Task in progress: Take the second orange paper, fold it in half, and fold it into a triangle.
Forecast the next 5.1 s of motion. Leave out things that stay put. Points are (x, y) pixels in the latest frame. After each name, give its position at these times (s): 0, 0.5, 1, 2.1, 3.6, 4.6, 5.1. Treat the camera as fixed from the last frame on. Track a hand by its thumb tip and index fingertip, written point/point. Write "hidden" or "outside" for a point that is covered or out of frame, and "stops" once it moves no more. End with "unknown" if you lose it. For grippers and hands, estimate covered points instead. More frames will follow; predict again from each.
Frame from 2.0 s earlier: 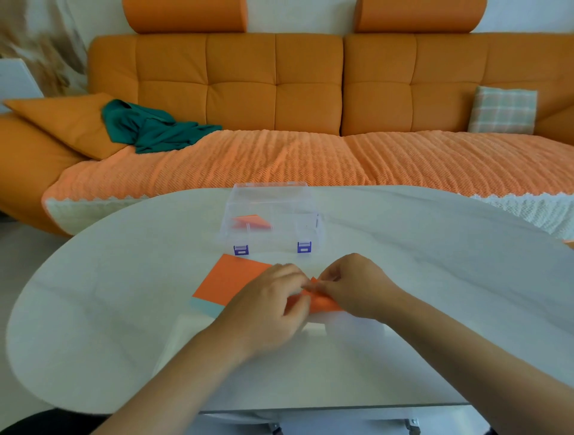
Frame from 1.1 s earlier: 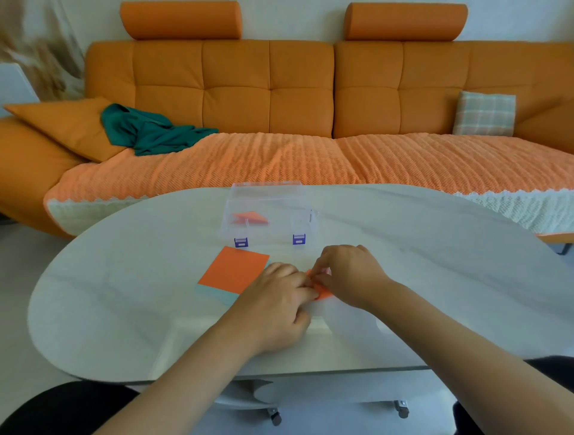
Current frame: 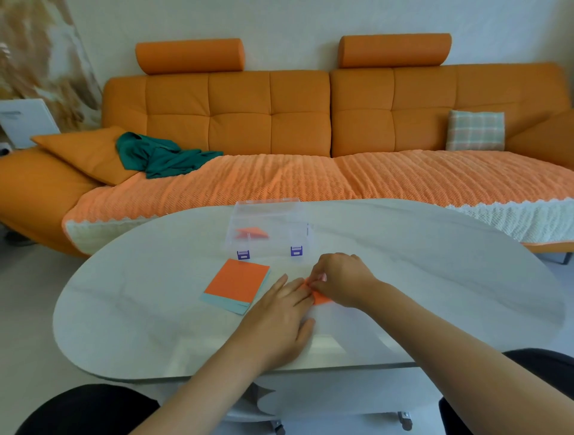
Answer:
orange paper sheet: (317, 296) (316, 296) (312, 292) (306, 299) (314, 295) (313, 269) (299, 291)
left hand: (312, 316)/(319, 288) (310, 301)/(314, 292) (312, 320)/(321, 295) (278, 323)/(275, 317) (309, 305)/(314, 287) (303, 272)/(306, 266) (298, 272)/(298, 281)
right hand: (310, 278)/(307, 282) (309, 281)/(308, 282) (312, 280)/(309, 282) (331, 314)/(331, 322) (332, 306)/(331, 290) (314, 262)/(308, 253) (304, 261)/(303, 266)

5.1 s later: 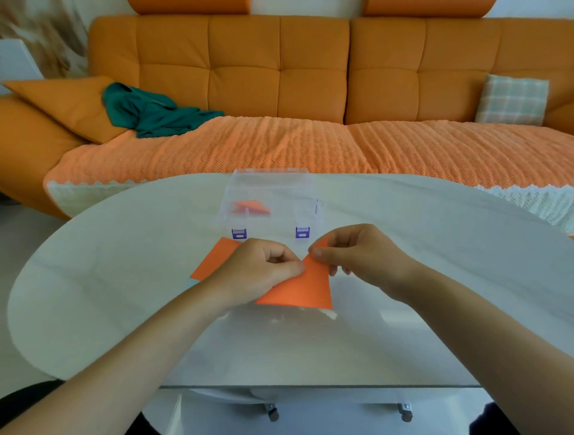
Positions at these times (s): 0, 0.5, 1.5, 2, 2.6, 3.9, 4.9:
orange paper sheet: (303, 286) (301, 303) (300, 274) (299, 282) (292, 245) (313, 262) (315, 293)
left hand: (303, 262)/(304, 273) (302, 272)/(303, 281) (280, 264)/(279, 271) (277, 246)/(281, 256) (285, 247)/(296, 248) (295, 250)/(304, 229) (301, 277)/(305, 277)
right hand: (311, 249)/(310, 255) (313, 271)/(311, 277) (318, 247)/(317, 256) (321, 258)/(319, 260) (308, 272)/(300, 254) (317, 252)/(316, 257) (312, 278)/(316, 278)

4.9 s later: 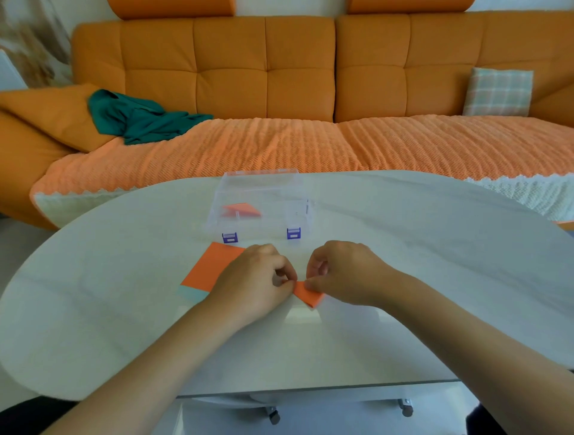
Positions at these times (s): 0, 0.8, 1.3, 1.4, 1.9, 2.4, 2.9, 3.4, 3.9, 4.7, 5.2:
orange paper sheet: (308, 294) (313, 295) (323, 291) (324, 289) (324, 289) (321, 289) (318, 292) (317, 293) (304, 276) (297, 278) (291, 274)
left hand: (293, 279)/(297, 279) (303, 300)/(321, 295) (309, 306)/(318, 304) (308, 307)/(318, 304) (317, 318)/(326, 299) (320, 329)/(327, 303) (314, 334)/(320, 314) (320, 297)/(316, 297) (290, 252)/(297, 269) (286, 264)/(286, 275) (281, 257)/(287, 266)
right hand: (305, 280)/(309, 280) (318, 288)/(320, 289) (316, 290)/(323, 278) (318, 289)/(324, 280) (350, 270)/(336, 270) (325, 283)/(332, 268) (326, 283)/(331, 271) (321, 283)/(325, 274) (321, 259)/(320, 268) (319, 262)/(319, 269) (304, 257)/(305, 264)

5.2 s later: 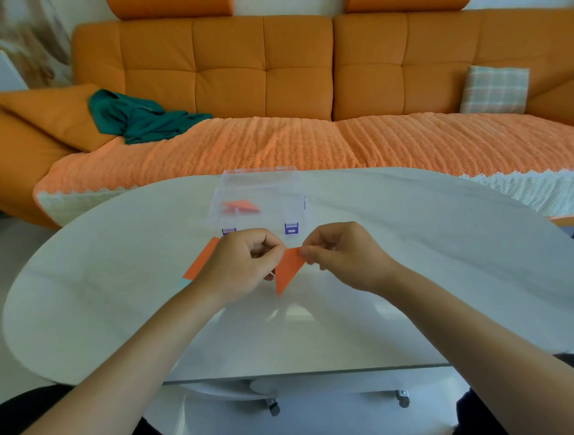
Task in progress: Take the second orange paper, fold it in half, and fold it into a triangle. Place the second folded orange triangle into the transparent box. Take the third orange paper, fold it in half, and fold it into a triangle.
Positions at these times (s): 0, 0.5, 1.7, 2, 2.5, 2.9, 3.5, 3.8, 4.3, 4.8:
orange paper sheet: (289, 266) (294, 247) (248, 185) (241, 191) (237, 209) stops
left hand: (279, 249)/(284, 258) (256, 234)/(263, 242) (205, 208)/(206, 197) (213, 217)/(207, 205) (211, 218)/(206, 203) (211, 217)/(213, 201) (226, 278)/(217, 238) (225, 277)/(210, 236) (206, 271)/(211, 248) (213, 240)/(211, 223)
right hand: (301, 249)/(302, 256) (314, 236)/(316, 246) (254, 169)/(249, 170) (246, 175)/(239, 175) (243, 189)/(236, 189) (241, 196)/(225, 201) (233, 249)/(227, 238) (238, 251)/(235, 232) (226, 236)/(235, 225) (250, 237)/(244, 213)

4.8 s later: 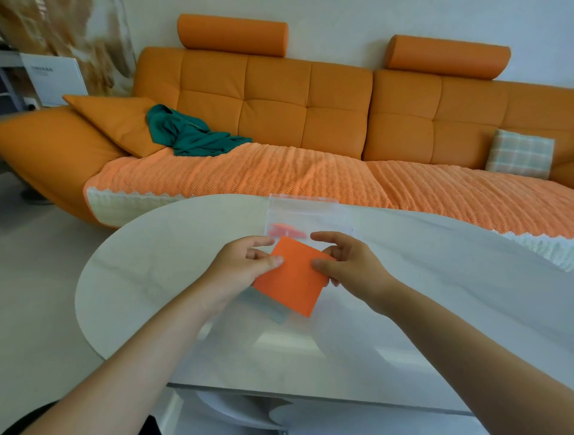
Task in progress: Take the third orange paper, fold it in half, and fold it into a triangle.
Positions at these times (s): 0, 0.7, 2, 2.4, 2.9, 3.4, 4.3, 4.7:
orange paper sheet: (292, 276) (324, 275) (348, 283) (349, 284) (350, 287) (354, 294) (353, 305) (360, 310)
left hand: (280, 259)/(277, 243) (313, 265)/(320, 263) (341, 273)/(351, 258) (344, 274)/(355, 260) (343, 275)/(353, 263) (347, 278)/(355, 265) (353, 307)/(358, 304) (356, 320)/(365, 308)
right hand: (315, 262)/(310, 238) (341, 291)/(340, 288) (354, 271)/(354, 274) (360, 271)/(345, 271) (360, 273)/(344, 268) (355, 272)/(354, 284) (351, 282)/(350, 276) (361, 286)/(353, 298)

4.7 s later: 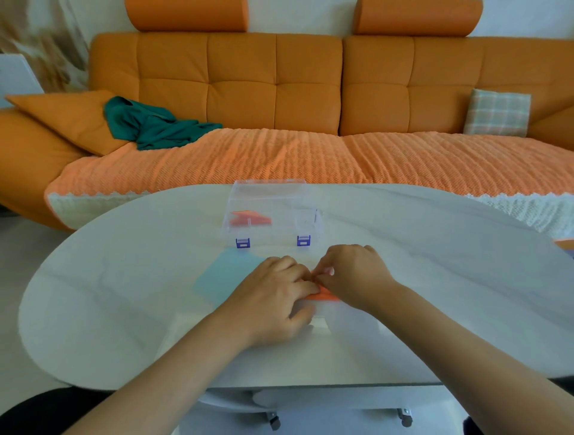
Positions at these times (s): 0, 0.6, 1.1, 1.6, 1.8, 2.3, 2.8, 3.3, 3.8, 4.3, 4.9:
left hand: (311, 303)/(323, 290) (328, 308)/(322, 291) (331, 312)/(331, 280) (328, 314)/(322, 290) (328, 324)/(324, 296) (324, 327)/(329, 290) (317, 335)/(311, 321) (281, 324)/(268, 302) (324, 326)/(325, 290) (334, 332)/(331, 297) (314, 294)/(322, 281)
right hand: (321, 267)/(315, 280) (320, 274)/(315, 278) (318, 275)/(316, 278) (317, 273)/(315, 275) (318, 274)/(315, 275) (318, 275)/(312, 274) (338, 321)/(334, 322) (343, 317)/(338, 317) (336, 317)/(325, 313) (371, 308)/(356, 300) (336, 304)/(328, 272)

